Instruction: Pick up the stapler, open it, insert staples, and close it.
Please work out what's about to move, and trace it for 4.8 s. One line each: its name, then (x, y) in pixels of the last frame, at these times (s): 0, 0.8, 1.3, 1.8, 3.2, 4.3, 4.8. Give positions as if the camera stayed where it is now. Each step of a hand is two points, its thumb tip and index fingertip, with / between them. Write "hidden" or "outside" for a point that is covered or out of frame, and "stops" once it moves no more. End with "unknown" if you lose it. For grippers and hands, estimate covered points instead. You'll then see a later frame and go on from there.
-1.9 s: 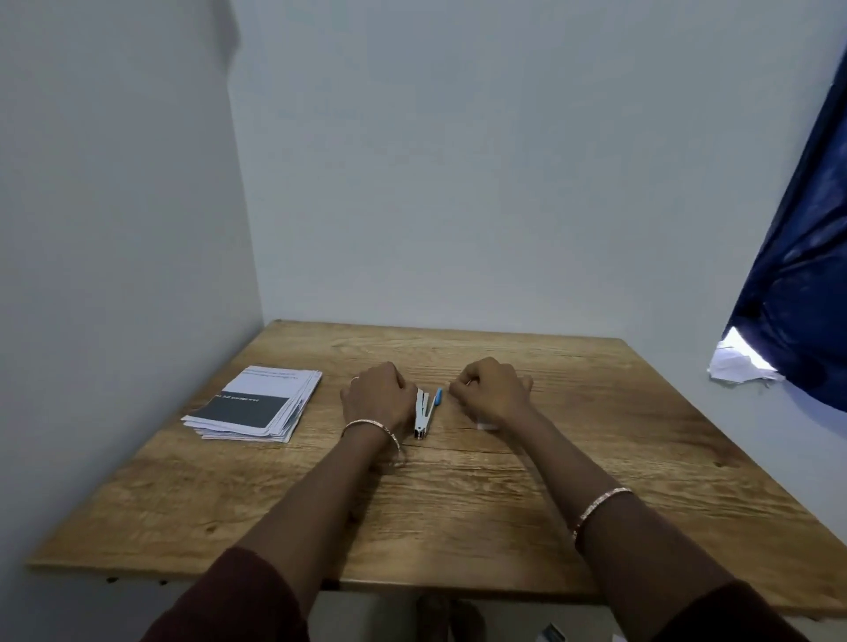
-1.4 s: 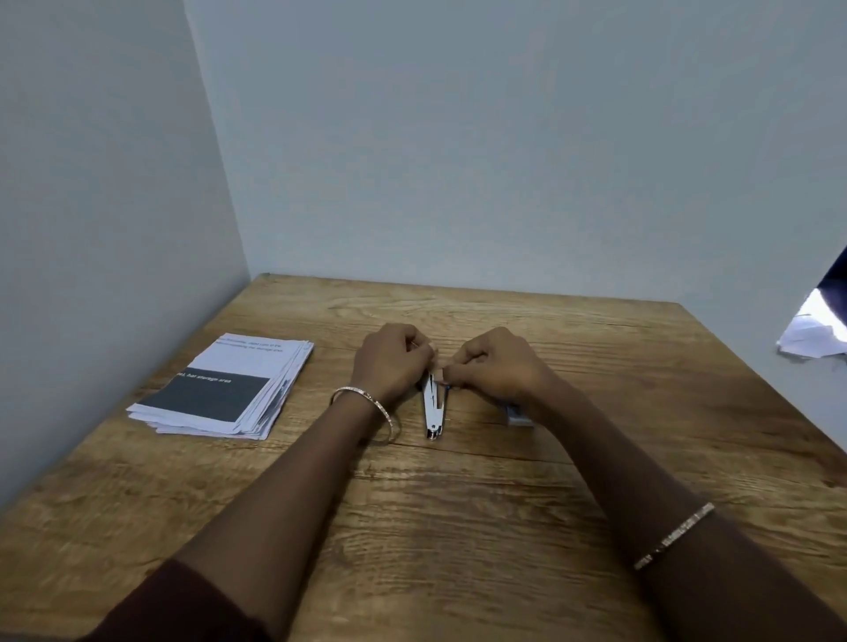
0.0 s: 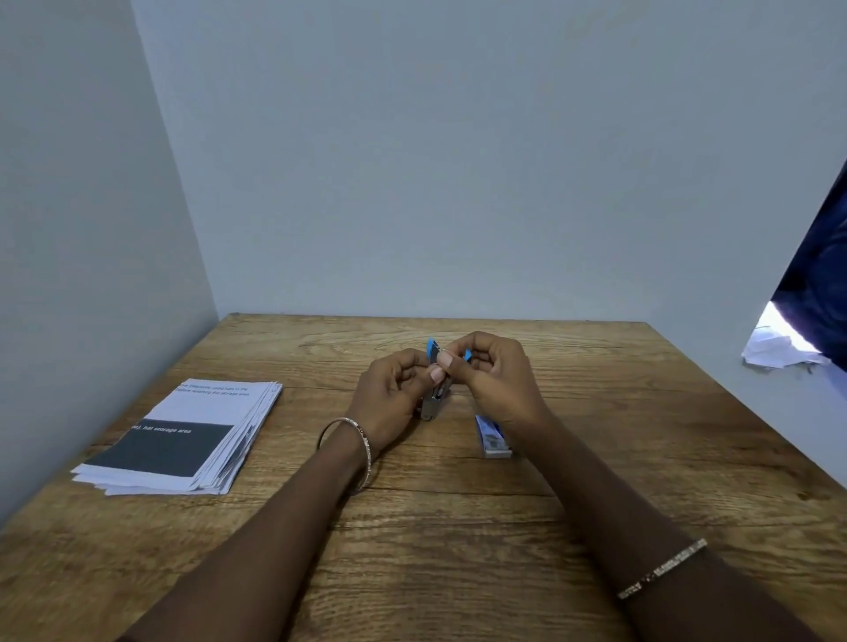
silver stapler with blue tips: (439, 380) (436, 367) (433, 382) (414, 400) (408, 401) (422, 395) (421, 400)
left hand: (438, 371)/(442, 377) (392, 332)/(413, 348) (425, 352)/(464, 387) (431, 362)/(442, 384) (422, 363)/(438, 384) (429, 353)/(448, 370) (428, 364)/(458, 365)
right hand: (441, 356)/(443, 357) (483, 348)/(478, 352) (483, 340)/(485, 327) (448, 352)/(440, 334) (424, 363)/(433, 365) (431, 365)/(451, 353) (433, 364)/(439, 360)

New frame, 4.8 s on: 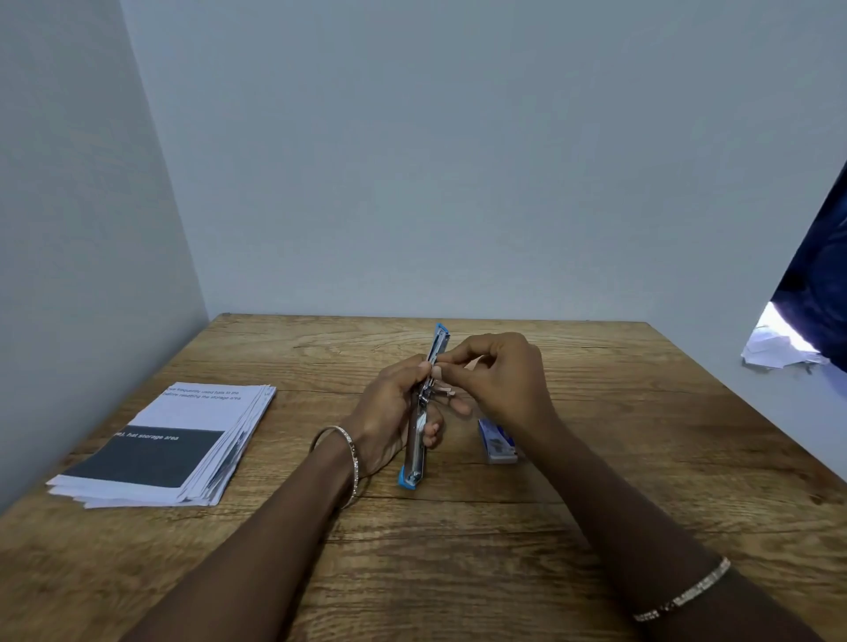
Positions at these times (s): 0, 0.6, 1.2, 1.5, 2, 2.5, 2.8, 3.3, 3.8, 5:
silver stapler with blue tips: (422, 404) (415, 407) (412, 406) (407, 409) (406, 411) (408, 415) (405, 414) (407, 409) (407, 408) (410, 415)
small blue and white staple box: (498, 442) (498, 442) (498, 442) (498, 442) (498, 442) (481, 395) (453, 383) (451, 376) (446, 365) (447, 376)
left hand: (429, 366)/(460, 366) (427, 368)/(454, 380) (428, 359)/(454, 372) (434, 379)/(447, 371) (438, 383)/(436, 374) (449, 387)/(451, 373) (447, 368)/(450, 357) (438, 358)/(434, 365) (432, 356)/(419, 364) (434, 361)/(425, 362)
right hand: (434, 365)/(440, 361) (439, 366)/(443, 368) (486, 366)/(492, 364) (527, 404)/(517, 397) (517, 398)/(515, 366) (475, 423)/(472, 371) (451, 410)/(457, 368) (437, 400)/(461, 368) (456, 395)/(473, 365) (477, 369)/(474, 373)

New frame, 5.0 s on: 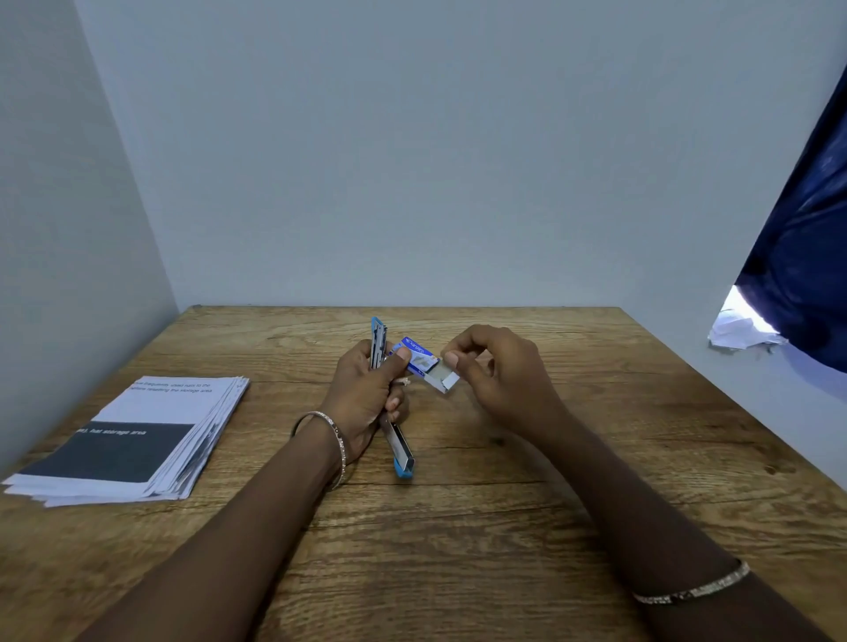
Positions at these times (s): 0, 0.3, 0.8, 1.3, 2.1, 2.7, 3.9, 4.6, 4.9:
silver stapler with blue tips: (386, 401) (378, 398) (376, 399) (387, 403) (389, 412) (376, 411) (409, 422) stops
small blue and white staple box: (422, 361) (413, 354) (409, 349) (420, 354) (437, 363) (458, 390) (464, 403) stops
small strip of metal staples: hidden (462, 347) hidden hidden hidden hidden hidden (435, 351) (431, 349)
left hand: (409, 347)/(401, 348) (398, 341)/(392, 338) (395, 340)/(394, 331) (416, 349)/(416, 340) (428, 356)/(428, 357) (381, 338)/(408, 356) (413, 352)/(443, 364) (414, 354)/(445, 364) (411, 353)/(440, 359)
right hand: (452, 354)/(449, 357) (465, 346)/(470, 348) (444, 369)/(443, 359) (440, 371)/(443, 352) (433, 388)/(428, 380) (449, 410)/(445, 400) (427, 364)/(426, 353) (429, 359)/(434, 344) (437, 354)/(432, 341)

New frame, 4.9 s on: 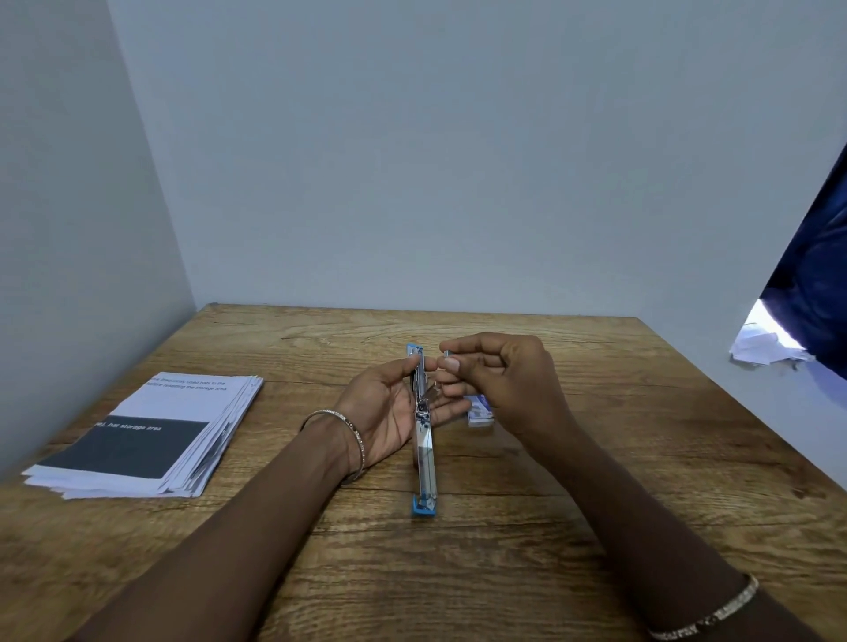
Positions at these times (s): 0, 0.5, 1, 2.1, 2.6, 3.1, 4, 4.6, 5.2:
silver stapler with blue tips: (422, 426) (426, 429) (427, 430) (429, 432) (423, 434) (409, 435) (414, 425) (388, 400) (403, 362)
left hand: (425, 359)/(454, 366) (429, 361)/(463, 372) (396, 331)/(475, 369) (396, 322)/(475, 370) (412, 321)/(479, 374) (410, 322)/(456, 382) (395, 321)/(467, 370) (350, 314)/(392, 340) (369, 311)/(425, 333)
right hand: (451, 361)/(447, 347) (434, 378)/(427, 361) (428, 388)/(421, 373) (455, 382)/(428, 393) (456, 374)/(431, 372) (461, 369)/(432, 356) (419, 372)/(412, 355) (428, 411)/(394, 362) (415, 369)/(414, 364)

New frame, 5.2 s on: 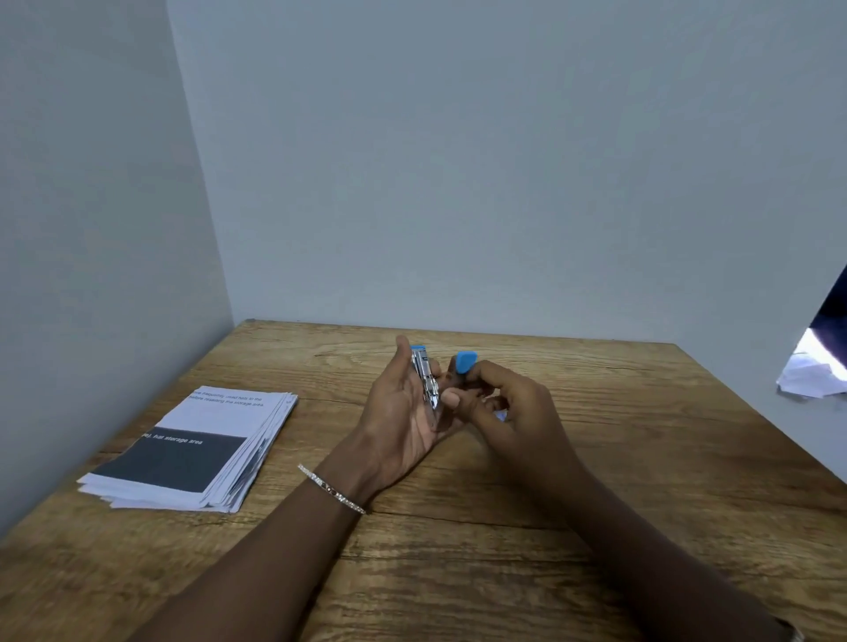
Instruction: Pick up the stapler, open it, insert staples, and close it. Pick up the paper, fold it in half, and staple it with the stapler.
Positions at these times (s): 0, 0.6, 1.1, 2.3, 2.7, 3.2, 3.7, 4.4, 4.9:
silver stapler with blue tips: (438, 387) (468, 386) (471, 388) (442, 427) (436, 427) (452, 440) stops
white paper sheet with dark printed block: (189, 445) (189, 445) (189, 445) (189, 445) (189, 445) (189, 445) (178, 446) (180, 452) (169, 451)
left hand: (405, 334)/(458, 357) (465, 355)/(485, 335) (460, 366)/(479, 342) (397, 383)/(421, 377) (386, 402)/(410, 396) (213, 464)/(190, 430) (171, 471)/(182, 457) (176, 452)/(173, 443) (170, 448)/(172, 440)
right hand: (449, 394)/(448, 389) (469, 378)/(458, 356) (476, 382)/(451, 377) (432, 427)/(442, 420) (427, 427)/(435, 413) (282, 448)/(287, 464) stops

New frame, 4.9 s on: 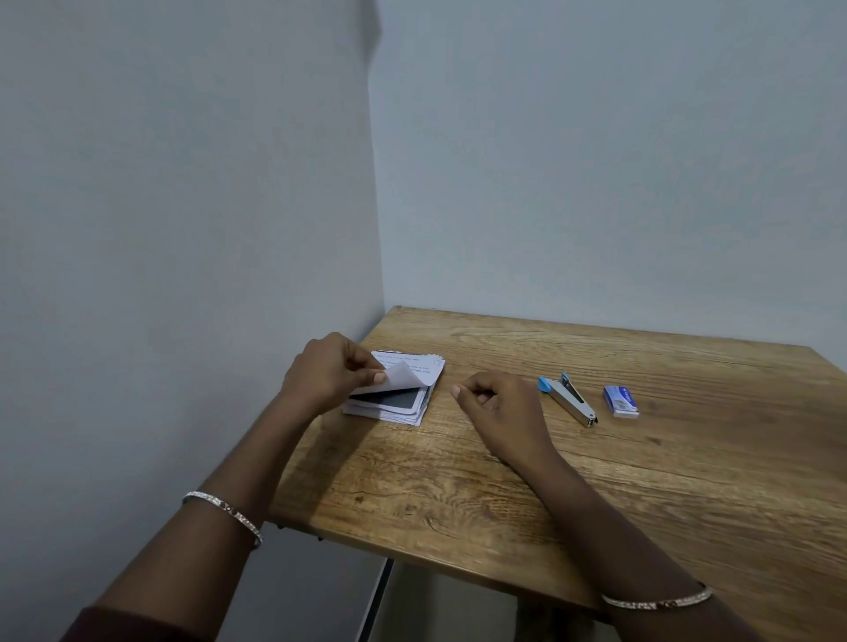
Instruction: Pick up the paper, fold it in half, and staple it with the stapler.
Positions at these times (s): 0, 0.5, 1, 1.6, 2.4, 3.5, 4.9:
white paper sheet with dark printed block: (393, 375) (402, 353) (516, 324) (589, 328) (572, 358) (576, 347) (572, 356)
left hand: (384, 377)/(384, 373) (397, 343)/(390, 340) (486, 293)/(457, 264) (552, 330)/(560, 319) (558, 346)/(555, 334) (557, 321)/(555, 333) (570, 339)/(558, 342)
right hand: (455, 387)/(455, 397) (456, 379)/(453, 355) (539, 321)/(534, 327) (602, 337)/(613, 303) (589, 344)/(590, 326) (597, 321)/(596, 342) (590, 324)/(590, 349)

